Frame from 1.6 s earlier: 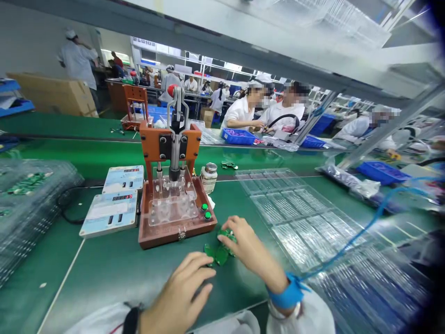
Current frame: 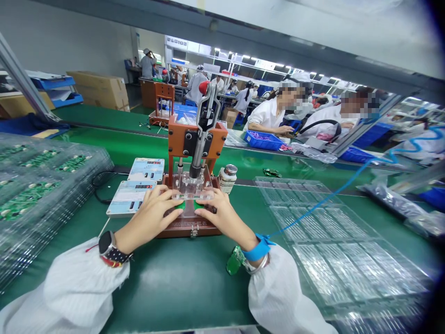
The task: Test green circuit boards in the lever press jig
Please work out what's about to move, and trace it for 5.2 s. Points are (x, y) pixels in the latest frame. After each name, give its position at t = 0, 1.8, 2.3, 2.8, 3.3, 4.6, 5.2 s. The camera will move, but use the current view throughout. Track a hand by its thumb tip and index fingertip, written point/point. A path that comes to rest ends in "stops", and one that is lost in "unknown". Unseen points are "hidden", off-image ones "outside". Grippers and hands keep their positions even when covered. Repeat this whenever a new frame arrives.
red-handled press lever: (204, 87) (206, 81) (206, 162) (207, 156) stops
green circuit board: (233, 264) (233, 264) (233, 264) (233, 264) (233, 264) (210, 269) (201, 278)
green circuit board: hidden (240, 256) (240, 256) (240, 256) (240, 256) (219, 267) (217, 264)
left hand: (181, 210)/(186, 203) (182, 214)/(181, 193) (152, 196)/(150, 171) (151, 202)/(154, 173) (139, 201)/(147, 172) (200, 275)/(213, 258) (191, 288)/(206, 251)
right hand: (195, 212)/(193, 203) (198, 49)/(198, 69) (208, 169)/(188, 153) (230, 183)/(219, 161) (255, 242)/(249, 231) (226, 273)/(221, 259) (225, 283)/(212, 276)

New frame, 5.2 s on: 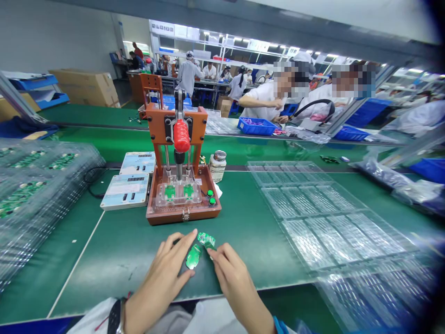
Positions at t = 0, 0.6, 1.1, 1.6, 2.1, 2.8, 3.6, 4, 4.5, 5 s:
red-handled press lever: (181, 135) (181, 135) (181, 135) (181, 135) (181, 138) (184, 37) (175, 70) stops
green circuit board: (188, 190) (188, 190) (188, 190) (188, 190) (188, 190) (188, 190) (188, 191) (199, 189) (213, 187) (236, 187)
green circuit board: (193, 256) (185, 259) (186, 261) (183, 261) (184, 259) (190, 254) (158, 255) (139, 198) hidden hidden
green circuit board: (209, 243) (199, 260) (199, 260) (199, 260) (199, 260) (200, 258) (174, 244) (155, 192) (182, 190) (188, 192)
green circuit board: (204, 238) (204, 238) (214, 255) stops
left hand: (186, 266)/(198, 233) (182, 270)/(190, 233) (184, 272)/(194, 240) (153, 292)/(161, 256) (196, 290)/(196, 252) (203, 274)/(205, 249) (177, 252)/(174, 230) (159, 198)/(154, 184) (186, 195)/(187, 188) (188, 195)/(194, 186)
right hand: (217, 258)/(205, 254) (206, 243)/(199, 227) (220, 254)/(210, 264) (212, 216)/(199, 211) (176, 153)/(169, 124) outside/(175, 31) (182, 192)/(178, 185) (165, 199)/(160, 191) (208, 197)/(201, 188) (230, 184)/(228, 180)

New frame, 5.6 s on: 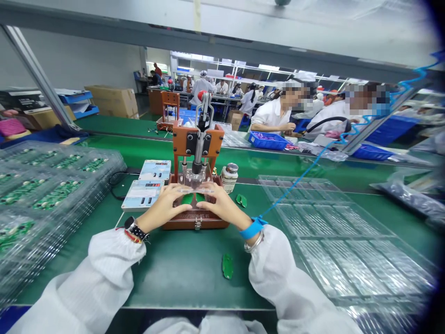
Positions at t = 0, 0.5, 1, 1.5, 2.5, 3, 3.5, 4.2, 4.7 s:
red-handled press lever: (202, 96) (202, 96) (202, 96) (202, 96) (202, 96) (202, 96) (208, 129) (204, 158) (213, 154)
green circuit board: (187, 199) (184, 198) (184, 198) (183, 196) (182, 194) (177, 194) (177, 194) (177, 194) hidden
left hand: (191, 205)/(193, 192) (191, 206)/(190, 191) (188, 204)/(189, 185) (179, 198)/(179, 185) (181, 203)/(183, 190) (155, 180)/(155, 175) (149, 180)/(150, 175) (158, 207)/(165, 179) (23, 175)/(33, 155)
right hand: (195, 204)/(193, 192) (201, 204)/(197, 197) (201, 204)/(197, 195) (201, 206)/(204, 194) (201, 207)/(199, 196) (227, 96)/(218, 102) (207, 135)/(190, 116) (199, 166)/(190, 167) (139, 195)/(143, 186)

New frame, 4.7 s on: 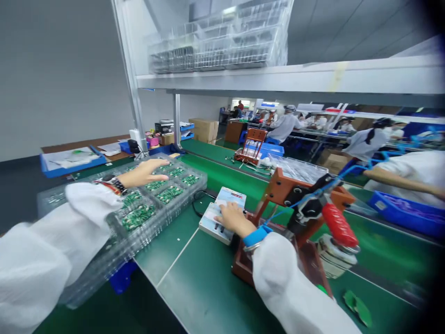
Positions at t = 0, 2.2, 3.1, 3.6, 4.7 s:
bunch of green circuit boards: hidden hidden hidden (98, 165) outside
right hand: (215, 218)/(218, 211) (247, 184)/(246, 179) (242, 184)/(243, 180) (236, 185)/(235, 181) outside/(304, 331)

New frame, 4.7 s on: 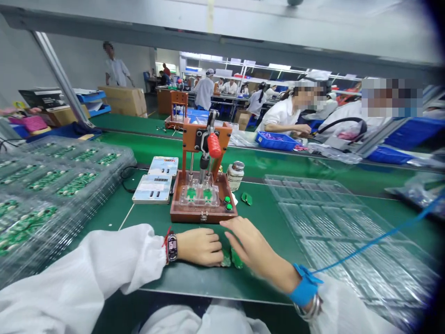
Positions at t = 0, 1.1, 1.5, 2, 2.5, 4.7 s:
red-handled press lever: (214, 147) (214, 147) (215, 149) (215, 111) (213, 152) (215, 154)
bunch of green circuit boards: (225, 257) (206, 250) stops
left hand: (223, 268)/(217, 256) (196, 270)/(206, 240) (196, 262)/(201, 235) (199, 261)/(206, 236) (169, 193)/(174, 188) (62, 185)/(71, 187)
right hand: (228, 235)/(218, 228) (219, 187)/(214, 174) (209, 136)/(204, 130) (208, 75)/(203, 94) (204, 151)/(198, 156) (206, 153)/(202, 145)

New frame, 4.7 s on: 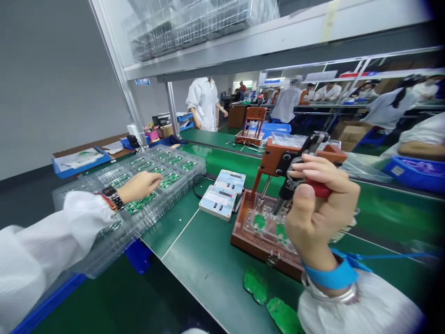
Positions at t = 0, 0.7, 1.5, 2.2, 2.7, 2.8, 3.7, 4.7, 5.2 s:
red-handled press lever: (316, 188) (317, 188) (316, 187) (315, 187) (316, 178) stops
bunch of green circuit boards: (154, 187) (154, 187) (154, 187) (143, 196) (102, 198) (99, 199) hidden (242, 289) (229, 278)
left hand: (162, 179)/(165, 181) (148, 196)/(155, 193) (155, 200)/(157, 199) (150, 188)/(154, 191) (115, 172)/(126, 173) (113, 174)/(123, 175) unknown
right hand: (306, 186)/(302, 176) (304, 188)/(305, 174) (301, 186)/(304, 173) (301, 185)/(303, 172) (145, 214)/(139, 212) (141, 214)/(138, 213) (179, 223)/(179, 214) (276, 277)/(273, 265) (304, 193)/(302, 175)

